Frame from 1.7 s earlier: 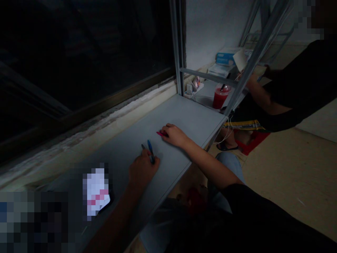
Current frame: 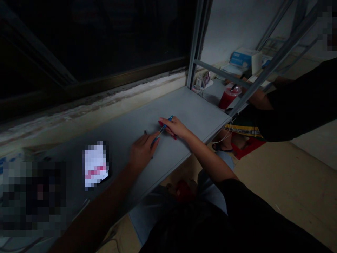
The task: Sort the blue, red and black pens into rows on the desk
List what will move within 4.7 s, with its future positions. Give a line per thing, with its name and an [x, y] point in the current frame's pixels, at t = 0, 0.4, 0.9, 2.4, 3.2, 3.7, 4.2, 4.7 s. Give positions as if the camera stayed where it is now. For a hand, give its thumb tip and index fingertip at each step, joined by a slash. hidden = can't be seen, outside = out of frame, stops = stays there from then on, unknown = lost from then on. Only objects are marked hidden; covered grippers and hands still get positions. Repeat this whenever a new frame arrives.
blue pen: [162, 129] [155, 126] [156, 124] [155, 126] [154, 128] [158, 123] [157, 126] [157, 129]
left hand: [158, 140]/[158, 134] [151, 137]/[149, 137] [151, 136]/[147, 137] [149, 135]/[153, 140] [148, 134]/[153, 136] [151, 138]/[155, 142] [154, 138]/[156, 141] [155, 137]/[156, 140]
right hand: [159, 118]/[170, 131] [147, 119]/[162, 125] [149, 112]/[162, 124] [155, 125]/[158, 125] [160, 118]/[162, 120] [163, 112]/[163, 110] [159, 118]/[161, 116] [158, 120]/[166, 122]

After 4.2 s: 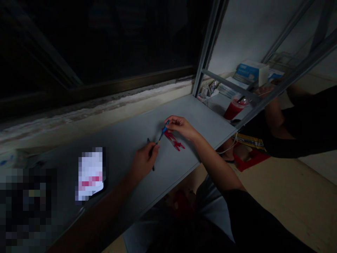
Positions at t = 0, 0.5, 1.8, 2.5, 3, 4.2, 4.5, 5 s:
blue pen: [162, 134] [162, 138] [158, 138] [161, 132] [160, 136] [165, 150] [165, 148] [165, 144]
left hand: [157, 147]/[159, 151] [159, 146]/[159, 149] [154, 143]/[155, 143] [142, 140]/[132, 131] [79, 159]/[65, 149] [166, 169]/[170, 158] [167, 168]/[170, 163] [167, 167]/[170, 163]
right hand: [165, 127]/[167, 124] [164, 129]/[171, 131] [165, 129]/[168, 131] [167, 120]/[174, 128] [165, 121]/[172, 130] [159, 133]/[168, 138] stops

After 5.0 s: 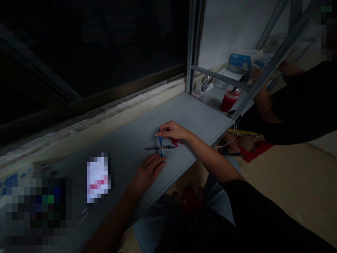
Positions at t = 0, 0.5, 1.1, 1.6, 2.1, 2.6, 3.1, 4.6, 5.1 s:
blue pen: [161, 143] [161, 140] [158, 140] [159, 140] [159, 139] [163, 135] [164, 138] hidden hidden
black pen: [159, 148] [159, 148] [159, 148] [159, 148] [159, 148] [159, 148] [158, 151] [144, 146] [145, 147]
left hand: [164, 164]/[167, 160] [162, 162]/[165, 158] [160, 161]/[164, 157] [161, 162]/[165, 157] [160, 160]/[165, 156] [154, 154]/[154, 142] [146, 157]/[152, 153] [136, 149]/[131, 143] [147, 152]/[150, 158]
right hand: [154, 136]/[165, 136] [155, 136]/[166, 137] [154, 137]/[164, 139] [154, 138]/[164, 140] [154, 137]/[163, 140] [158, 132]/[165, 135] [158, 135]/[165, 135] [148, 142]/[156, 147] [147, 150]/[159, 147]

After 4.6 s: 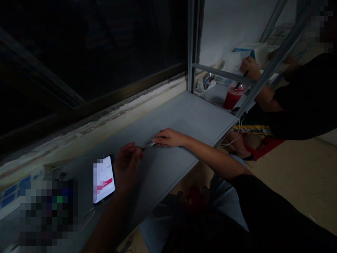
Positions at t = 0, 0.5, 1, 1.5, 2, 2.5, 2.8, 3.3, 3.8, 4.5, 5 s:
black pen: [147, 146] [148, 148] [153, 145] [155, 148] [150, 147] [152, 145] [154, 143] [153, 145] [153, 147] [153, 148] [162, 154]
left hand: [140, 150]/[135, 144] [150, 153]/[153, 158] [150, 154]/[152, 154] [149, 153]/[153, 160] [145, 153]/[148, 155] [150, 154]/[152, 155] [152, 155]/[154, 156] [151, 154]/[152, 155] [151, 155]/[152, 155] [150, 155]/[150, 153] [169, 171]/[168, 170]
right hand: [151, 142]/[159, 147] [150, 150]/[162, 147] [150, 135]/[165, 144] [154, 150]/[164, 147] [154, 138]/[161, 141] [158, 135]/[158, 130] [160, 125]/[160, 122] [157, 138]/[157, 135] [157, 135]/[162, 138] [156, 136]/[166, 141] [155, 139]/[166, 141]

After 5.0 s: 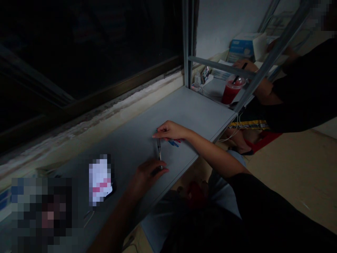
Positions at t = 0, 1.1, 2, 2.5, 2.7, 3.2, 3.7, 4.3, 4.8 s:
blue pen: [170, 141] [170, 141] [161, 143] [160, 143] [160, 143] [156, 149] [155, 152] stops
black pen: [160, 153] [157, 151] [156, 150] [156, 148] [156, 147] [153, 149] [152, 152] [151, 152] [152, 155]
red pen: [175, 136] [175, 136] [168, 141] [166, 144] [166, 144] [164, 149] [166, 146] [156, 134] [149, 138]
red pen: [174, 139] [174, 139] [166, 142] [162, 144] [163, 144] [159, 148] [158, 151] stops
left hand: [167, 169]/[166, 168] [167, 166]/[163, 164] [166, 164]/[163, 165] [163, 162]/[160, 163] [163, 162]/[160, 164] [162, 160]/[161, 153] [166, 163]/[162, 153] [164, 161]/[160, 154] [149, 153]/[139, 157]
right hand: [152, 137]/[163, 139] [162, 130]/[165, 129] [160, 136]/[160, 133] [161, 138]/[159, 135] [161, 138]/[159, 135] [159, 144]/[155, 143] [158, 143]/[156, 140] [146, 130]/[150, 128] [140, 131]/[150, 133]

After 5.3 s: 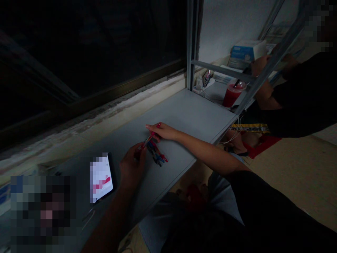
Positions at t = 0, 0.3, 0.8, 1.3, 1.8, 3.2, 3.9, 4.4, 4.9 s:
red pen: [150, 137] [150, 139] [150, 140] [151, 142] [151, 142] [151, 141] [152, 144] [159, 151] [158, 148]
left hand: [145, 150]/[143, 145] [143, 150]/[146, 153] [143, 149]/[146, 155] [145, 150]/[149, 153] [145, 149]/[148, 154] [144, 149]/[147, 153] [154, 156]/[153, 149] [168, 166]/[165, 166] [166, 164]/[161, 165]
right hand: [143, 125]/[154, 138] [143, 132]/[160, 135] [149, 133]/[159, 136] [155, 132]/[158, 128] [157, 134]/[160, 130] [154, 133]/[160, 135] [152, 130]/[162, 134] [151, 141]/[162, 140] [152, 143]/[158, 142]

